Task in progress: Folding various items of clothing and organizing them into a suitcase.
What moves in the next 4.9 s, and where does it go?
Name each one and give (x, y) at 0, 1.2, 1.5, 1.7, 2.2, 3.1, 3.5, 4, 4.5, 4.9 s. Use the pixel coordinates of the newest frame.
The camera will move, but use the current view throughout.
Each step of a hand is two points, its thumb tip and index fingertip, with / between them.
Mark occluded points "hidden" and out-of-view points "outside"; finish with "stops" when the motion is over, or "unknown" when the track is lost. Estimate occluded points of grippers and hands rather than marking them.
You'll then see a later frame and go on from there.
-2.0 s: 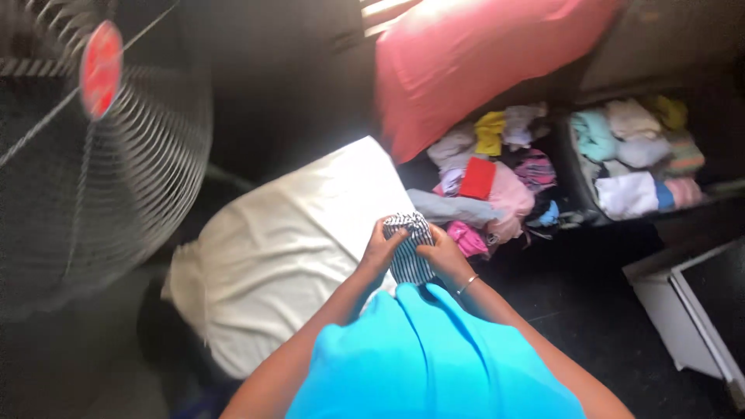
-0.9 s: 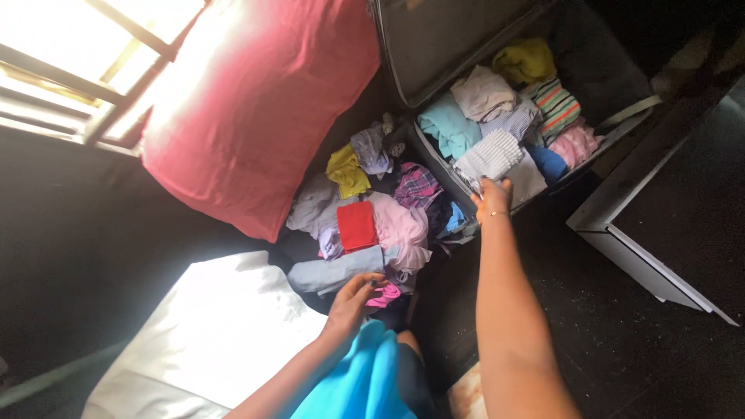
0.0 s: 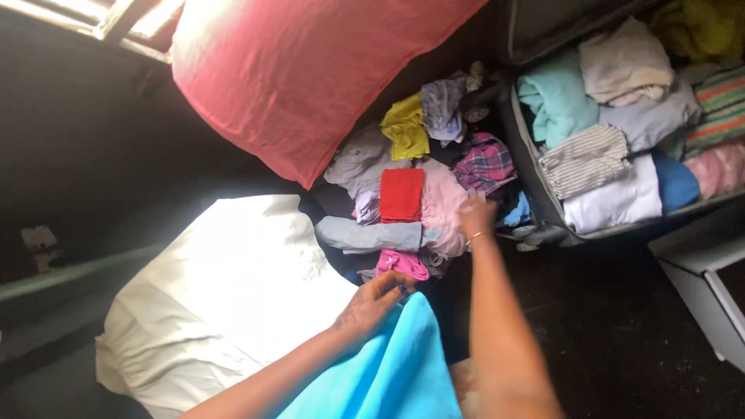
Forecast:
light pink ruffled garment: (445, 207) (266, 282) (164, 340) (158, 370) (200, 372) (176, 363) (164, 343) (234, 351) (259, 310) (243, 317)
left hand: (399, 292)/(411, 285) (182, 368)/(196, 346) outside/(50, 403) outside outside outside (63, 412)/(63, 388) (125, 389)/(112, 362) (219, 329)/(202, 321) (175, 385)/(175, 355)
right hand: (458, 210)/(471, 194) (256, 379)/(248, 368) (190, 402)/(183, 376) outside outside outside outside (91, 418)/(86, 411) (222, 363)/(223, 341) (198, 359)/(195, 335)

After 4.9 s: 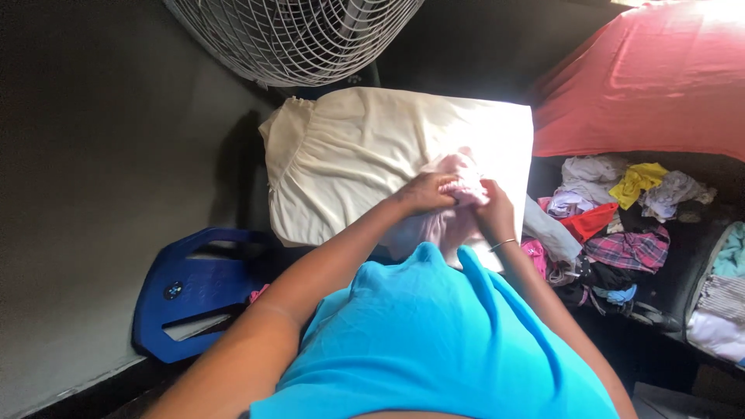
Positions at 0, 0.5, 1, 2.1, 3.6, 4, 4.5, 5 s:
light pink ruffled garment: (454, 198) (443, 179) (485, 139) (470, 170) (529, 228) (620, 245) (744, 333) outside
left hand: (455, 202)/(463, 183) (466, 175)/(460, 159) (451, 173)/(483, 199) (449, 196)/(447, 158) (547, 214)/(551, 196) (633, 231)/(612, 218) (664, 264)/(658, 256) (642, 279)/(634, 275)
right hand: (466, 200)/(479, 182) (457, 196)/(464, 169) (512, 158)/(523, 153) (477, 180)/(487, 170) (523, 246)/(527, 231) (626, 265)/(635, 260) outside outside

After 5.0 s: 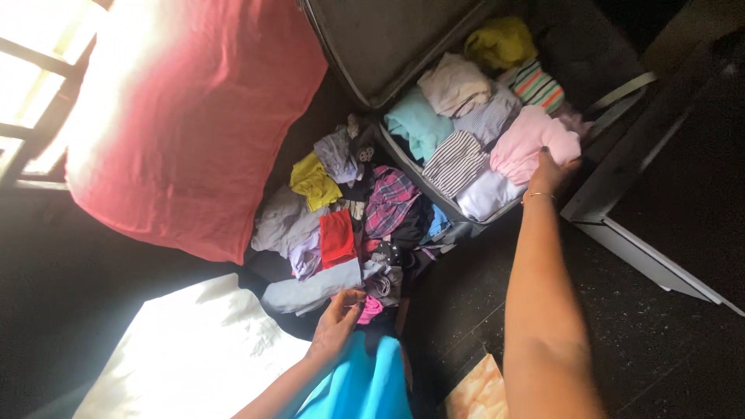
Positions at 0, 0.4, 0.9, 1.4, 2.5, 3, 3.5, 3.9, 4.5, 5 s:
light pink ruffled garment: (532, 144) (524, 143) (533, 147) (516, 150) stops
pink and purple plaid garment: (391, 200) (391, 200) (391, 200) (391, 200) (273, 297) outside outside (174, 397) outside outside
left hand: (358, 307)/(361, 298) (380, 280)/(383, 273) (387, 281)/(390, 270) (345, 290)/(347, 283) (244, 343)/(279, 336) outside outside outside outside outside
right hand: (543, 148)/(571, 150) (512, 155)/(517, 134) (509, 156)/(513, 140) (391, 223)/(396, 213) (224, 398)/(214, 392) outside (220, 376)/(204, 366) (284, 367)/(290, 361) outside outside

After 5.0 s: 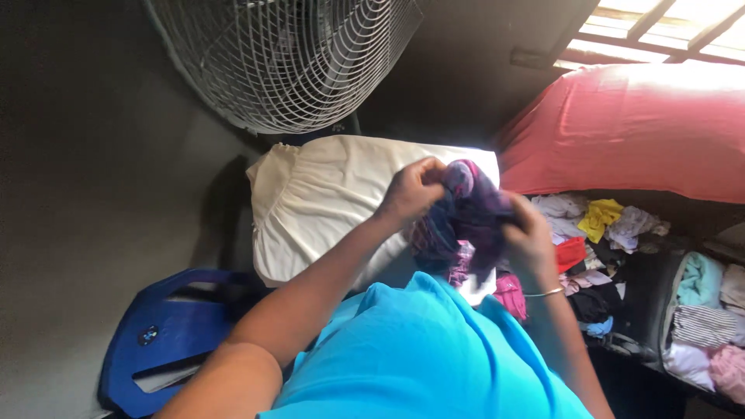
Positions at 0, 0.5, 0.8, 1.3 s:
pink and purple plaid garment: (463, 219) (483, 201) (491, 194) (510, 180)
left hand: (444, 191)/(450, 178) (445, 162)/(456, 154) (494, 141)/(506, 120) (492, 216)/(496, 117)
right hand: (503, 229)/(492, 196) (549, 179)/(555, 179) (498, 168)/(517, 141) (539, 200)/(540, 149)

